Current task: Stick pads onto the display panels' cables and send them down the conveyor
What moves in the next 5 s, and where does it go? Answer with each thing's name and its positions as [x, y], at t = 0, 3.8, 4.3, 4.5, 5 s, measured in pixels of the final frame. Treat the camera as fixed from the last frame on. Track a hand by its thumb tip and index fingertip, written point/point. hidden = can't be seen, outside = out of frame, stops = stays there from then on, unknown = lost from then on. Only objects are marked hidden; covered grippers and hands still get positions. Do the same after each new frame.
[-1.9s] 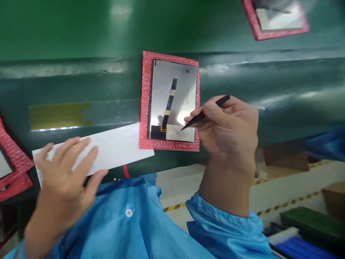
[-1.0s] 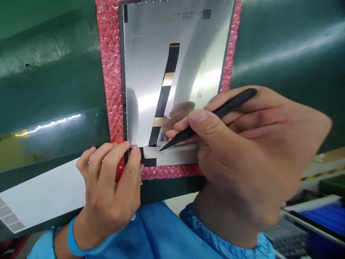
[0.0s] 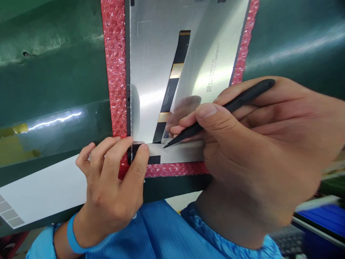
black tweezers: [220, 113] hidden hidden outside [210, 121]
display panel on pink bubble wrap: hidden hidden outside outside [201, 25]
right hand: [191, 104]/[203, 116] outside outside outside [222, 106]/[213, 113]

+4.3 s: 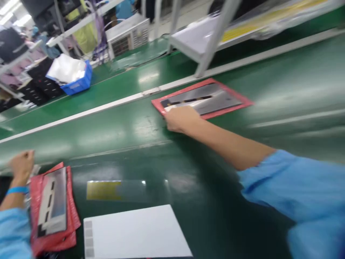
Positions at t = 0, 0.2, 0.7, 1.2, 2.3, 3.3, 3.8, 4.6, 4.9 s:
black tweezers: hidden [162, 127] [251, 218] outside [133, 192] [140, 193] [217, 195] stops
display panel on pink bubble wrap: [201, 100] [198, 106] [211, 156] [222, 179] stops
full sheet of gray pads: hidden [54, 151] [94, 168] [103, 171] stops
small yellow tape piece: hidden hidden hidden hidden hidden [130, 205] [190, 203] [188, 206] [188, 206]
left hand: [38, 146]/[37, 156] [66, 150]/[67, 149] [127, 177]/[129, 168] outside [119, 205]/[122, 204] [115, 201]/[119, 197] [179, 211]/[182, 199] [174, 217]/[181, 207] [175, 216]/[180, 206]
right hand: [165, 127]/[171, 121] [164, 131]/[168, 129] [251, 206]/[254, 212] outside [124, 188]/[132, 190] [129, 191]/[140, 193] [201, 187]/[217, 193] [194, 189]/[207, 196] [193, 188]/[208, 195]

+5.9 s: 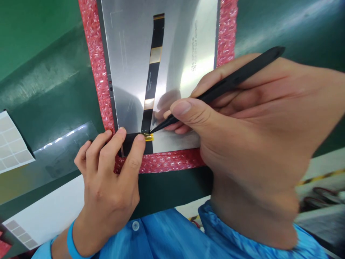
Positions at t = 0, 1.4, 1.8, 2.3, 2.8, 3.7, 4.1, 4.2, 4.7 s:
black tweezers: [218, 90] [59, 227] [39, 227] [37, 225] [94, 190] [199, 86] stops
small yellow tape piece: [148, 137] [136, 171] [136, 171] [136, 171] hidden hidden hidden hidden hidden
small gray pad: hidden outside outside outside [61, 233] [143, 126] [143, 124] [144, 124] [145, 127]
left hand: [123, 158]/[141, 139] [60, 229]/[46, 213] [68, 225]/[45, 210] [70, 225]/[47, 210] [43, 232]/[34, 221] [124, 147]/[131, 130] [124, 147]/[131, 129] [124, 147]/[131, 129] [123, 148]/[135, 131]
right hand: [160, 99]/[184, 101] [39, 235]/[56, 221] [27, 231]/[43, 221] [30, 228]/[40, 223] [74, 195]/[104, 176] [172, 81]/[181, 95] [173, 80]/[183, 94] stops

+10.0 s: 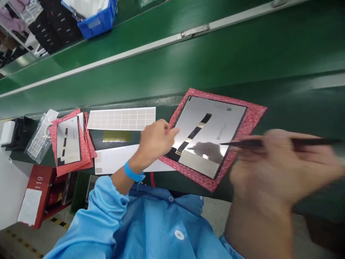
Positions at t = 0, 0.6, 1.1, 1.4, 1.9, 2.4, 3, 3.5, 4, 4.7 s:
black tweezers: [278, 143] [147, 128] [147, 127] [226, 134] [232, 139] stops
display panel on pink bubble wrap: [208, 135] [224, 131] stops
small yellow tape piece: hidden hidden [134, 137] [197, 143] [194, 147] stops
left hand: [175, 128]/[169, 133] [130, 140]/[133, 135] [127, 137]/[134, 135] [136, 138]/[142, 133] [174, 155]/[178, 143] [178, 156]/[182, 145] [178, 157]/[182, 145] [178, 157]/[181, 145] [178, 156]/[181, 145] [184, 161]/[191, 148]
right hand: [261, 128]/[275, 142] [139, 125]/[144, 128] [140, 124]/[147, 128] [221, 125]/[226, 135] [221, 131]/[230, 137] [216, 138]/[219, 140] [216, 137]/[222, 140] stops

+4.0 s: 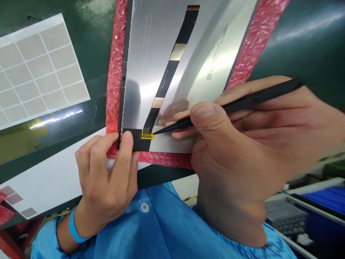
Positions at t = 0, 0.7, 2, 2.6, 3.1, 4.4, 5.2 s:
black tweezers: [227, 108] [228, 108] [39, 221] [28, 196] [41, 206] [224, 100] [221, 101]
small yellow tape piece: [148, 137] [151, 135] hidden [37, 247] hidden hidden hidden
small gray pad: hidden hidden hidden [52, 192] [67, 203] [152, 137] [152, 137]
left hand: [131, 153]/[129, 135] [141, 155]/[146, 134] [66, 212]/[60, 191] [58, 199]/[43, 183] [53, 199]/[38, 185] [130, 146]/[134, 129] [131, 145]/[135, 129]
right hand: [185, 104]/[202, 113] [184, 102]/[200, 109] [0, 213]/[47, 190] [17, 196]/[33, 193] [17, 209]/[54, 190] [187, 92]/[201, 102] [185, 93]/[198, 107]

